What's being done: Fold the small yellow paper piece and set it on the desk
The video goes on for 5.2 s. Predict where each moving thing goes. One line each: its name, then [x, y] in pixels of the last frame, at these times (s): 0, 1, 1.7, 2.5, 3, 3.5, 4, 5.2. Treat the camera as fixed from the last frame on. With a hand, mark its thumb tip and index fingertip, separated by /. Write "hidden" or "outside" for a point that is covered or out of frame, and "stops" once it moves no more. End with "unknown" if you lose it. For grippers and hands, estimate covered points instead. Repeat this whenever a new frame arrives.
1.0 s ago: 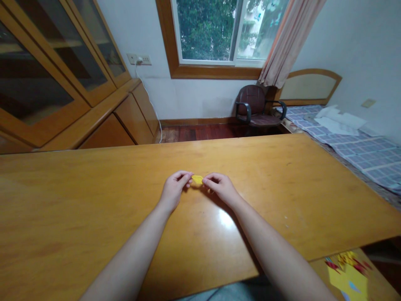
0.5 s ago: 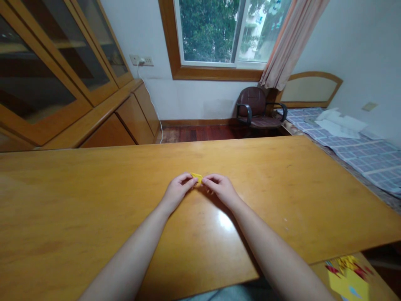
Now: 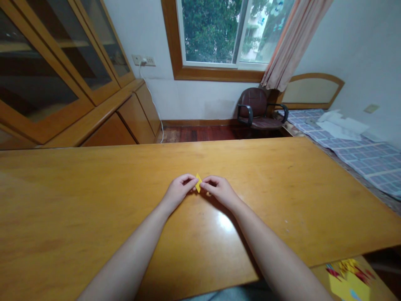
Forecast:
left hand: [199, 180]/[198, 184] [200, 183]/[199, 185] [197, 183]/[195, 190] [200, 183]/[198, 176] [200, 184]/[199, 183] [199, 185]/[199, 184] [199, 184]/[197, 183] [201, 184]/[198, 179]
right hand: [201, 184]/[200, 187] [203, 182]/[202, 185] [203, 184]/[203, 179] [203, 184]/[202, 184] [203, 183]/[203, 182] [204, 181]/[203, 183] [204, 182]/[204, 184] [204, 181]/[206, 171]

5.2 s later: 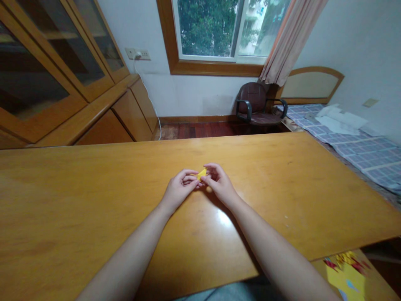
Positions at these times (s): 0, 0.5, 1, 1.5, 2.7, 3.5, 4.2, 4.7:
right hand: [202, 179]/[205, 168] [202, 178]/[205, 165] [202, 178]/[206, 164] [202, 177]/[205, 166] [204, 177]/[203, 179] [202, 178]/[203, 178] [203, 176]/[206, 171] [202, 177]/[206, 170]

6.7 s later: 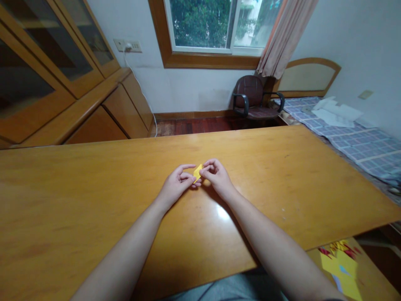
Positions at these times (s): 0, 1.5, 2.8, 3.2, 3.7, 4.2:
right hand: [200, 172]/[205, 167] [200, 171]/[206, 165] [200, 171]/[206, 164] [201, 171]/[205, 159] [203, 169]/[205, 160] [200, 172]/[201, 164]

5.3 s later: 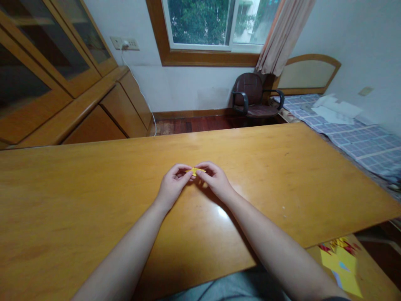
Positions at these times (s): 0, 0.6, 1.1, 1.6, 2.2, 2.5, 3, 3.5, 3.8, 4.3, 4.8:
left hand: [194, 173]/[190, 170] [194, 174]/[192, 173] [196, 175]/[191, 172] [193, 172]/[190, 173] [194, 174]/[190, 168] [195, 175]/[190, 168] [194, 174]/[191, 171] [192, 175]/[193, 174] [194, 174]/[190, 170] [198, 176]/[191, 166] [194, 173]/[187, 163]
right hand: [197, 172]/[196, 170] [198, 174]/[198, 172] [199, 170]/[201, 164] [200, 170]/[200, 163] [200, 170]/[201, 166] [200, 170]/[200, 166] [200, 170]/[200, 167] [199, 171]/[200, 168] [200, 171]/[201, 167] [199, 171]/[201, 163] [199, 171]/[202, 161]

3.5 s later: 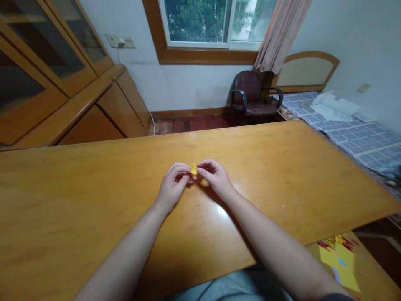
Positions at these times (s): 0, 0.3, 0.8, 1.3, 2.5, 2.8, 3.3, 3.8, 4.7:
left hand: [190, 175]/[192, 174] [193, 174]/[189, 170] [196, 175]/[190, 166] [192, 173]/[185, 163] [190, 173]/[187, 173] [189, 172]/[186, 173] [189, 173]/[188, 176] stops

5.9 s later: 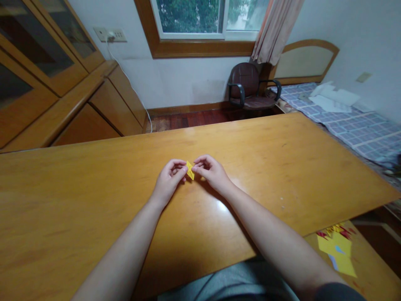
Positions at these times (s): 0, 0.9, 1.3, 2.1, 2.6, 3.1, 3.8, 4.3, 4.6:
right hand: [193, 169]/[195, 164] [194, 168]/[195, 167] [195, 169]/[194, 168] [194, 170]/[193, 168] [194, 170]/[192, 171] [192, 174]/[189, 174] [192, 175]/[189, 174] [191, 174]/[191, 173] [194, 170]/[193, 171]

